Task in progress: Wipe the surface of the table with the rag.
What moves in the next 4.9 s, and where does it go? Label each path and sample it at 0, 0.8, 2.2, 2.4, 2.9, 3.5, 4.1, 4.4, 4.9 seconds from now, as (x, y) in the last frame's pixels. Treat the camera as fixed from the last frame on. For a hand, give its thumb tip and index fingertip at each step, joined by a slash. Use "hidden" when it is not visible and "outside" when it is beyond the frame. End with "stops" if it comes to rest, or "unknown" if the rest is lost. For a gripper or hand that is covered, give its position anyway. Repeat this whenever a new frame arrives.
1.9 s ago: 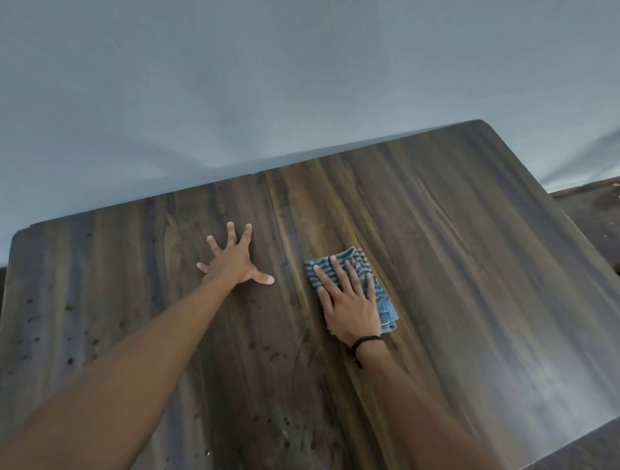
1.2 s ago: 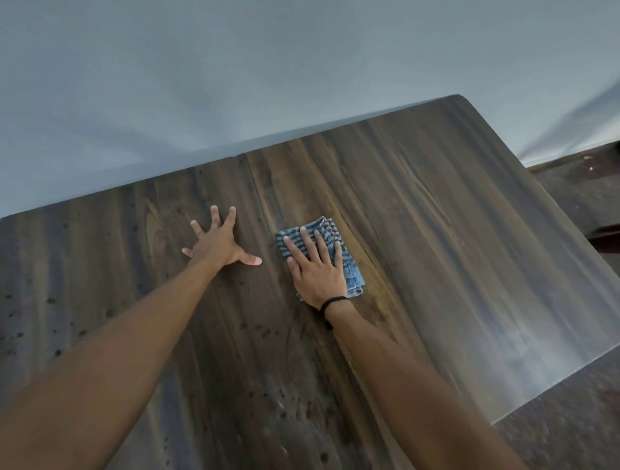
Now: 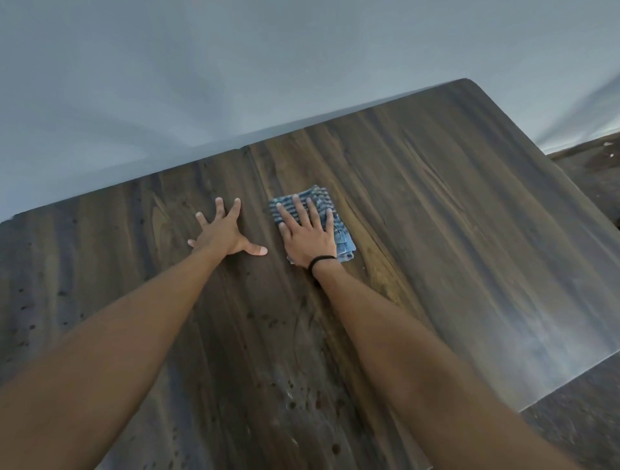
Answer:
blue striped rag: (312, 225) (299, 222) (299, 168) (275, 174) (267, 164) (276, 196) (266, 172) (257, 166) (258, 175)
left hand: (267, 255)/(237, 201) (268, 256)/(239, 201) (238, 236)/(214, 182) (238, 236)/(213, 182) (237, 237)/(212, 183) (237, 237)/(213, 182) (205, 249)/(200, 188) stops
right hand: (285, 223)/(282, 203) (273, 224)/(266, 205) (273, 167)/(270, 150) (249, 178)/(242, 162) (236, 164)/(235, 148) (252, 200)/(245, 181) (238, 174)/(235, 157) (227, 169)/(225, 154) (231, 178)/(227, 162)

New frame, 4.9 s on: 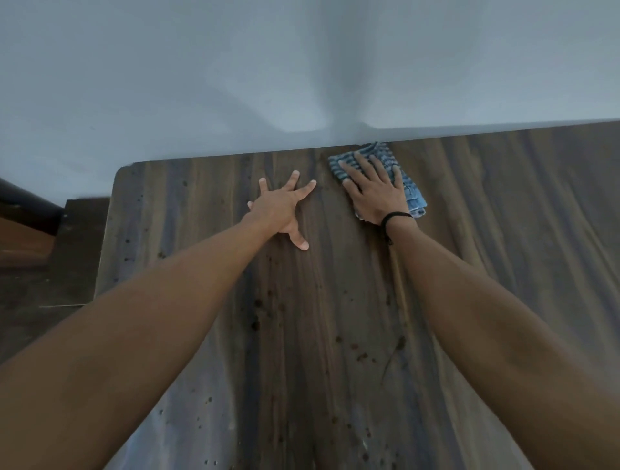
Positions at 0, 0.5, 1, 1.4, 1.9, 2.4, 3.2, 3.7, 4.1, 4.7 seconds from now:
blue striped rag: (377, 182) (399, 222) (395, 247) (388, 274) (404, 302) (414, 316) (429, 325) (448, 356) (429, 379) (442, 392)
left hand: (303, 250)/(311, 182) (304, 250)/(311, 180) (304, 250)/(310, 180) (303, 251)/(309, 181) (305, 249)/(311, 186) (334, 279)/(330, 210) (335, 280)/(334, 211) (338, 283)/(335, 218) (345, 299)/(336, 231) (356, 339)/(345, 263)
right hand: (347, 179)/(345, 159) (365, 212)/(367, 189) (366, 239)/(366, 214) (359, 275)/(351, 247) (374, 304)/(366, 274) (380, 310)/(379, 281) (396, 314)/(397, 284) (414, 343)/(412, 310) (394, 380)/(385, 345) (408, 386)/(402, 350)

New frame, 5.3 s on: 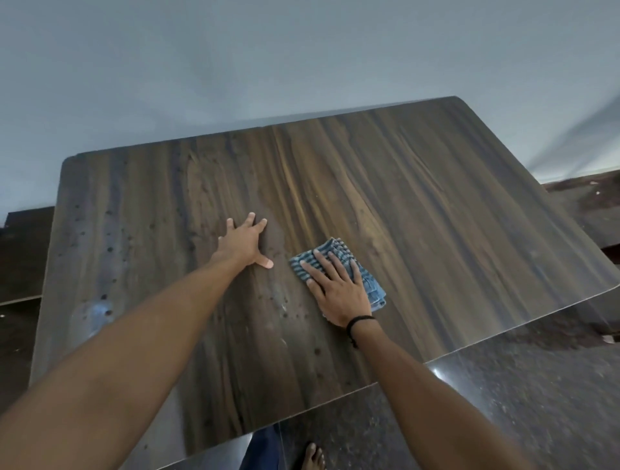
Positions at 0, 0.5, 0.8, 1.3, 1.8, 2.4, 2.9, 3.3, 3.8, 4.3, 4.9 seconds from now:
blue striped rag: (337, 277) (319, 284) (340, 297) (338, 319) (343, 342) (338, 354) (317, 331) (300, 250) (291, 222) (305, 321) (296, 290)
left hand: (272, 270)/(263, 219) (271, 281)/(263, 228) (243, 291)/(246, 231) (256, 308)/(254, 244) (255, 313)/(253, 246) (255, 312)/(251, 246) (242, 295)/(227, 233) (237, 277)/(215, 218) (219, 258)/(201, 204) stops
right hand: (312, 278)/(306, 258) (294, 286)/(288, 264) (312, 296)/(310, 272) (313, 322)/(306, 297) (314, 347)/(306, 320) (306, 355)/(303, 325) (294, 351)/(282, 324) (272, 255)/(269, 235) (268, 230)/(259, 214) (285, 344)/(269, 323) (273, 302)/(264, 280)

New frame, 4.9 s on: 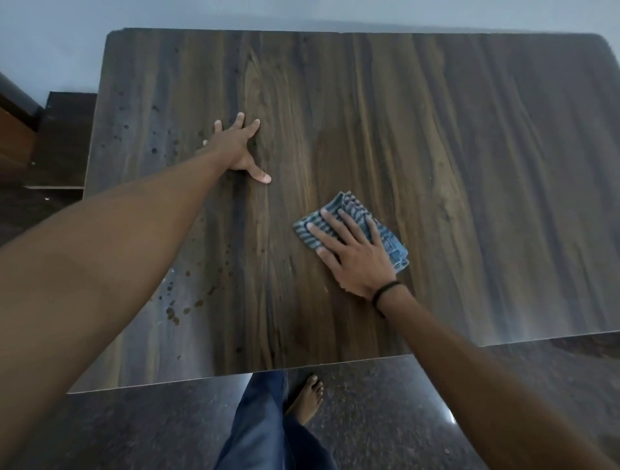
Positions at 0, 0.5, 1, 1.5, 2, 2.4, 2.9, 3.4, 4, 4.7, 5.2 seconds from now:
blue striped rag: (351, 240) (342, 181) (342, 134) (332, 102) (325, 74) (315, 72) (311, 60) (303, 59) (305, 55) (299, 60) (291, 79)
left hand: (268, 185)/(255, 121) (267, 186)/(255, 121) (268, 185)/(255, 120) (257, 131)/(244, 69) (258, 135)/(245, 68) (257, 135)/(247, 69) (257, 134)/(248, 69) (258, 136)/(246, 69) (257, 135)/(247, 66) (258, 134)/(248, 66) (221, 133)/(204, 68)
right hand: (323, 248)/(316, 222) (313, 183)/(309, 160) (314, 135)/(309, 115) (304, 98)/(301, 81) (300, 70)/(297, 55) (289, 72)/(285, 57) (285, 58)/(282, 44) (275, 53)/(273, 37) (277, 45)/(276, 30) (271, 58)/(268, 42) (266, 80)/(262, 63)

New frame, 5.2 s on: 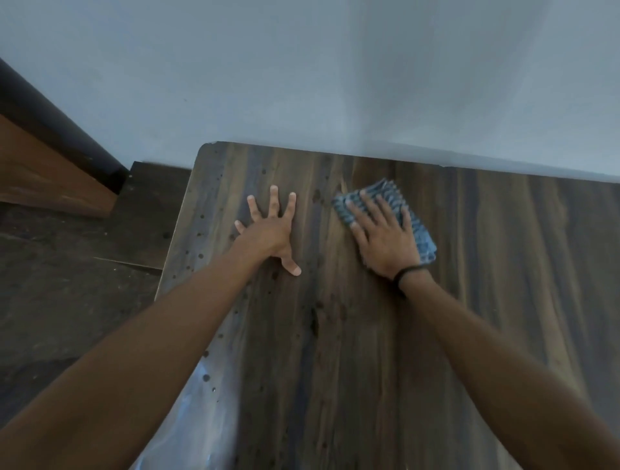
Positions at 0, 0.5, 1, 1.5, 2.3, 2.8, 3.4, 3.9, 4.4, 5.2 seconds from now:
blue striped rag: (385, 225) (373, 209) (372, 225) (373, 271) (367, 376) (378, 407) (400, 400) (400, 419) (401, 452) outside
left hand: (297, 277)/(291, 196) (298, 275)/(292, 195) (298, 275)/(293, 195) (299, 276)/(293, 195) (290, 349)/(293, 255) (285, 391)/(294, 290) (281, 427)/(278, 323) (280, 430)/(278, 325) (280, 431)/(278, 327) (271, 466)/(282, 352)
right hand: (356, 222)/(353, 199) (346, 207)/(341, 185) (345, 224)/(341, 200) (348, 274)/(342, 246) (334, 378)/(334, 341) (346, 408)/(346, 369) (367, 389)/(370, 352) (365, 409)/(370, 370) (363, 443)/(368, 400) outside

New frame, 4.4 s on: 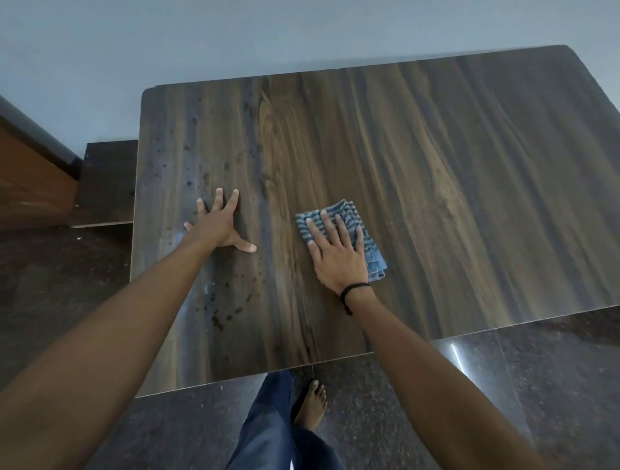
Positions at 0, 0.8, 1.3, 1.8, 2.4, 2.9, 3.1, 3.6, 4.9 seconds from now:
blue striped rag: (341, 242) (346, 293) (330, 269) (313, 268) (293, 255) (289, 229) (286, 240) (276, 194) (265, 131)
left hand: (255, 256)/(236, 193) (254, 280)/(244, 210) (253, 280)/(243, 209) (234, 270)/(222, 203) (233, 263)/(222, 199) (222, 238)/(204, 178) (224, 232)/(211, 171) (222, 169)/(211, 115) (215, 147)/(208, 96)
right hand: (313, 242)/(312, 220) (321, 303)/(310, 280) (303, 273)/(299, 248) (286, 274)/(283, 250) (265, 264)/(260, 240) (263, 234)/(259, 212) (266, 255)/(254, 237) (255, 203)/(247, 187) (243, 139)/(237, 125)

